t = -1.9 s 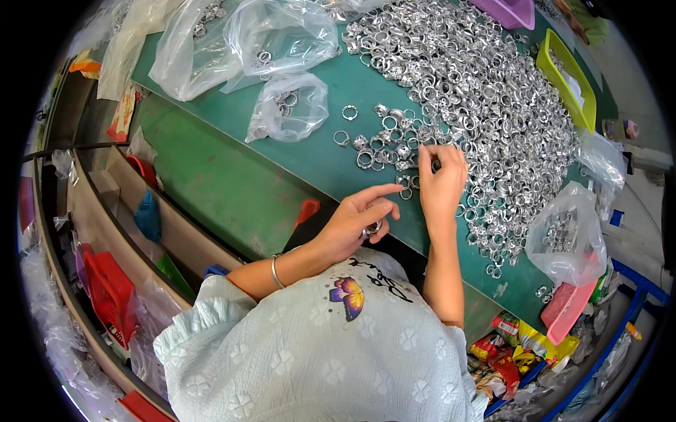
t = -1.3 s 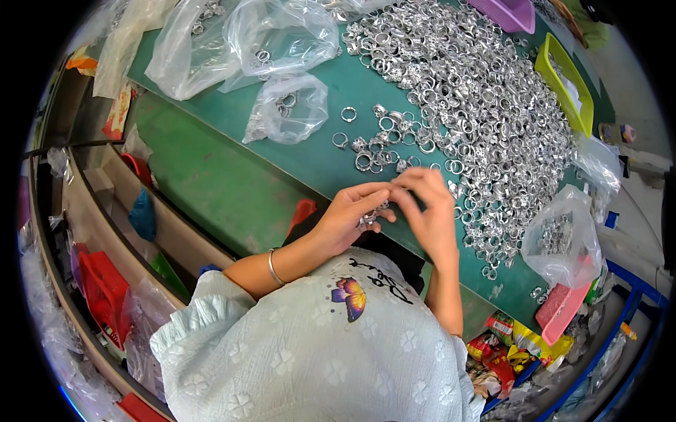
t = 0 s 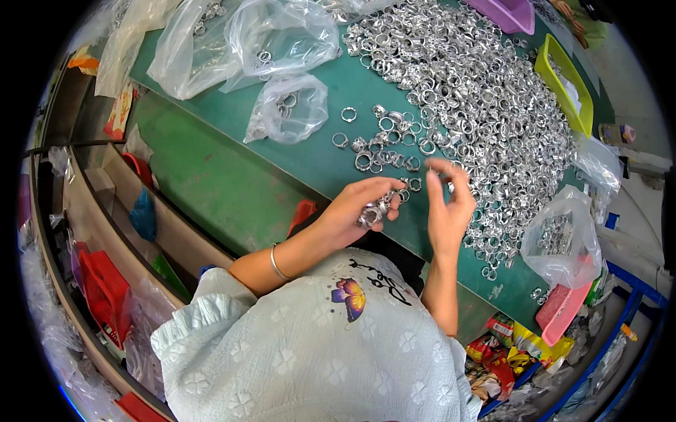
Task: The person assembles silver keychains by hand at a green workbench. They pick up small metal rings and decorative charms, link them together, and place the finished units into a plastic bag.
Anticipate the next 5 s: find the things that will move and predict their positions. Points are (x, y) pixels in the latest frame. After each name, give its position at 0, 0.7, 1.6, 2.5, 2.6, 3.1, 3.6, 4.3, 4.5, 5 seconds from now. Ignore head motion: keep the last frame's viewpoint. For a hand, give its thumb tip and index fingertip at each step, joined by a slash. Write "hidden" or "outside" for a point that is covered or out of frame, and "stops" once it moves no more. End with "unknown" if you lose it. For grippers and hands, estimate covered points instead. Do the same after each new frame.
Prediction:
bunch of ornate silver rings: (375, 211) (371, 218) (372, 190) (366, 208) (368, 206) (363, 214) (364, 211) (356, 214) (364, 219) (361, 219)
left hand: (384, 183)/(401, 188) (388, 195)/(393, 198) (397, 204)/(399, 175) (376, 188)/(385, 182) (384, 200)/(388, 188) (371, 188)/(383, 187) (378, 208)/(387, 192) (356, 196)/(377, 184) (360, 197)/(378, 195) (371, 214)/(378, 202)
right hand: (425, 179)/(429, 165) (415, 146)/(415, 137) (411, 181)/(400, 189) (424, 161)/(422, 144) (407, 149)/(408, 136) (417, 154)/(421, 142) (392, 144)/(392, 135) (421, 170)/(423, 157) (393, 166)/(394, 152) (396, 178)/(399, 161)

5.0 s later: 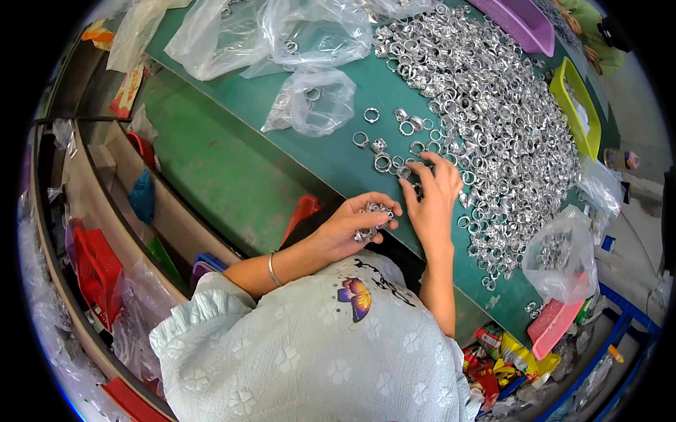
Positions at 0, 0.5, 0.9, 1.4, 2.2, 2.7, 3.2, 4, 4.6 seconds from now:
bunch of ornate silver rings: (373, 219) (358, 205) (379, 201) (364, 208) (354, 209) (242, 24) (239, 1) stops
ornate silver ring: hidden (404, 170) (397, 195) hidden hidden hidden hidden hidden hidden
left hand: (384, 215)/(390, 204) (372, 201)/(378, 179) (391, 198)/(400, 180) (367, 188)/(385, 177) (357, 186)/(367, 179) (231, 1)/(235, 4) (242, 22)/outside (403, 202)/(418, 186) (395, 194)/(405, 176)
right hand: (408, 181)/(414, 165) (403, 183)/(411, 160) (395, 208)/(400, 181) (401, 139)/(406, 131) (420, 194)/(418, 186) (414, 199)/(411, 194) (457, 208)/(461, 200) (449, 214)/(454, 210) (446, 185)/(453, 181)

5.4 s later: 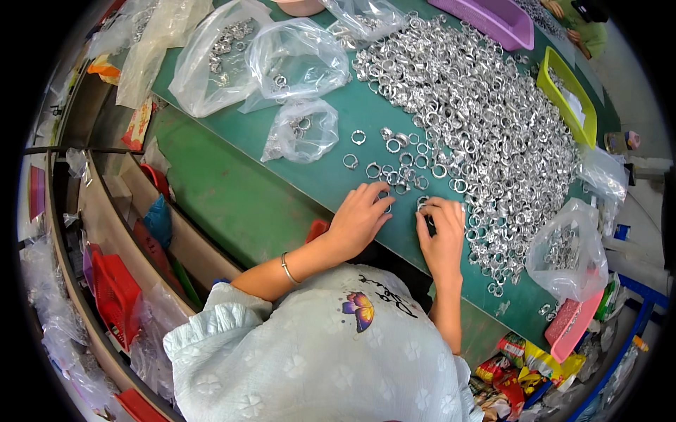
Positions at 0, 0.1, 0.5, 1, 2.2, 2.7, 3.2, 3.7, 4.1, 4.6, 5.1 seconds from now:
small bunch of silver rings: hidden hidden hidden (377, 227) (357, 228) (352, 225) (367, 195) (382, 164) (393, 140) (373, 203) hidden
left hand: (384, 217)/(393, 197) (384, 217)/(394, 199) (386, 212)/(394, 196) (384, 209)/(386, 221) (362, 204)/(381, 209) (354, 195)/(369, 204) (365, 175)/(372, 165) (402, 159)/(405, 150) (403, 143)/(401, 141) (388, 172)/(387, 188) (419, 213)/(420, 208)
right hand: (421, 217)/(425, 212) (424, 215)/(429, 210) (419, 216)/(423, 209) (405, 215)/(410, 204) (389, 196)/(394, 183) (372, 191)/(376, 176) (406, 160)/(410, 153) (430, 184)/(436, 181) (419, 156)/(426, 154) (391, 202)/(393, 195) (448, 200)/(454, 193)

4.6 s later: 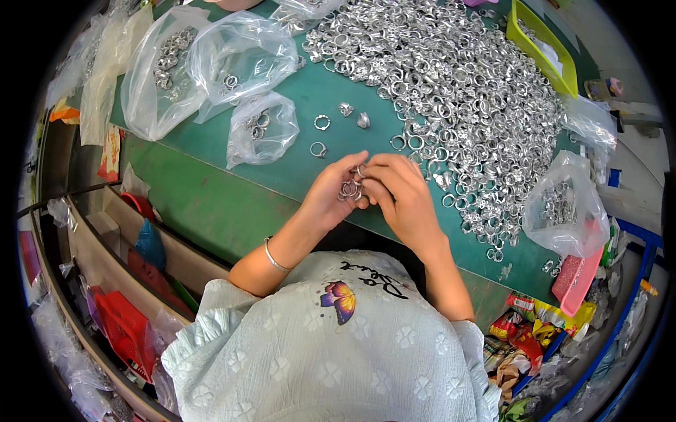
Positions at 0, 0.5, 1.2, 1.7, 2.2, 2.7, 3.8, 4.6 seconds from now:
small bunch of silver rings: (351, 189) hidden hidden (389, 206) (386, 198) (226, 63) (239, 66) (239, 66)
left hand: (359, 154)/(361, 171) (400, 191)/(401, 186) (381, 143)/(387, 135) (405, 179)/(418, 188) (383, 168)/(405, 180) (227, 37)/(244, 39) (379, 189)/(387, 167) (397, 216)/(405, 190)
right hand: (367, 187)/(368, 178) (429, 172)/(434, 163) (430, 163)/(433, 159) (435, 158)/(439, 154) (436, 191)/(435, 185) (428, 188)/(425, 186) (415, 203)/(431, 188) (418, 216)/(417, 196)

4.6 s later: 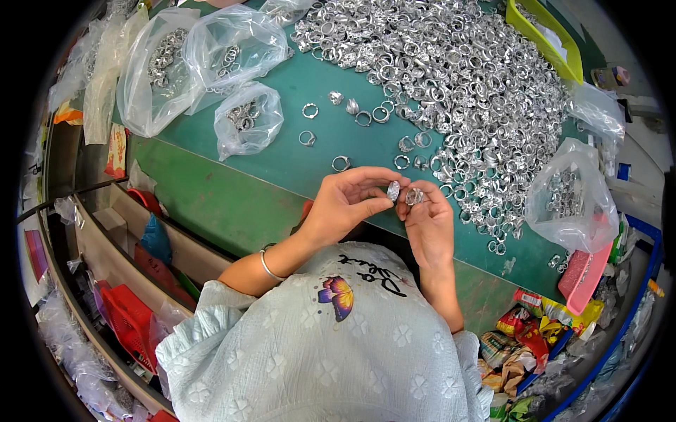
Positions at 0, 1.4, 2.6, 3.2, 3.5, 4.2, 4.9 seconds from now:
silver filigree ring: (393, 191) (409, 200) (425, 193) (385, 191) (375, 193) (378, 198) (404, 158)
left hand: (388, 205)/(397, 177) (396, 212)/(408, 186) (413, 206)/(426, 183) (385, 202)/(392, 179) (379, 202)/(384, 184) (387, 212)/(384, 185) (405, 164)/(414, 146)
right hand: (411, 205)/(411, 184) (405, 210)/(417, 186) (444, 204)/(458, 188) (419, 184)/(422, 163) (425, 179)/(438, 159) (395, 190)/(395, 164) (434, 166)/(443, 156)

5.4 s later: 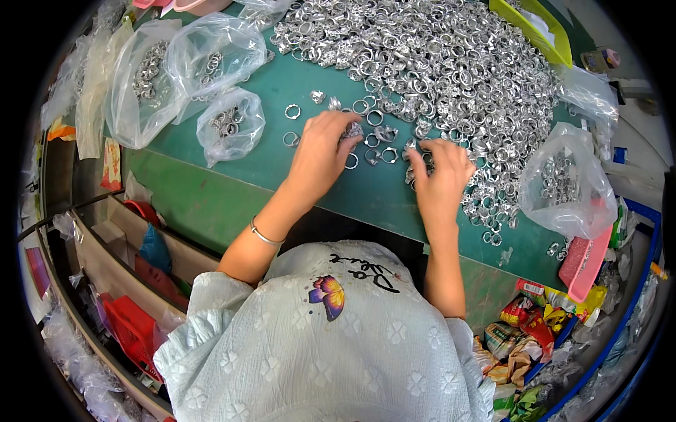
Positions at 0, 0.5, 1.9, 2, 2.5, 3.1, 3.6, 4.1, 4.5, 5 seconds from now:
silver filigree ring: (353, 131) (348, 143) hidden hidden hidden hidden hidden hidden hidden hidden
ornate silver ring: hidden (420, 162) (401, 147) (404, 156) (386, 158) hidden hidden hidden (407, 198) (413, 186)
interlocked silver rings: hidden hidden (336, 118) (336, 121) (357, 147) (360, 161) (371, 176) (365, 189) (365, 186) (367, 183)
left hand: (357, 139)/(358, 121) (359, 153)/(357, 129) (339, 134)/(333, 108) (337, 137)/(333, 108) (350, 163)/(347, 130) (355, 176)/(351, 148) (355, 188)/(360, 157) (352, 199)/(362, 176) (345, 198)/(352, 176) (352, 196)/(353, 179)
right hand: (416, 153)/(424, 149) (440, 161)/(419, 161) (417, 128)/(409, 146) (406, 132)/(408, 151) (363, 159)/(364, 136) (373, 170)/(373, 156) (380, 179)/(382, 176) (374, 187)/(371, 188) (381, 186)/(373, 189) (386, 190)/(379, 189)

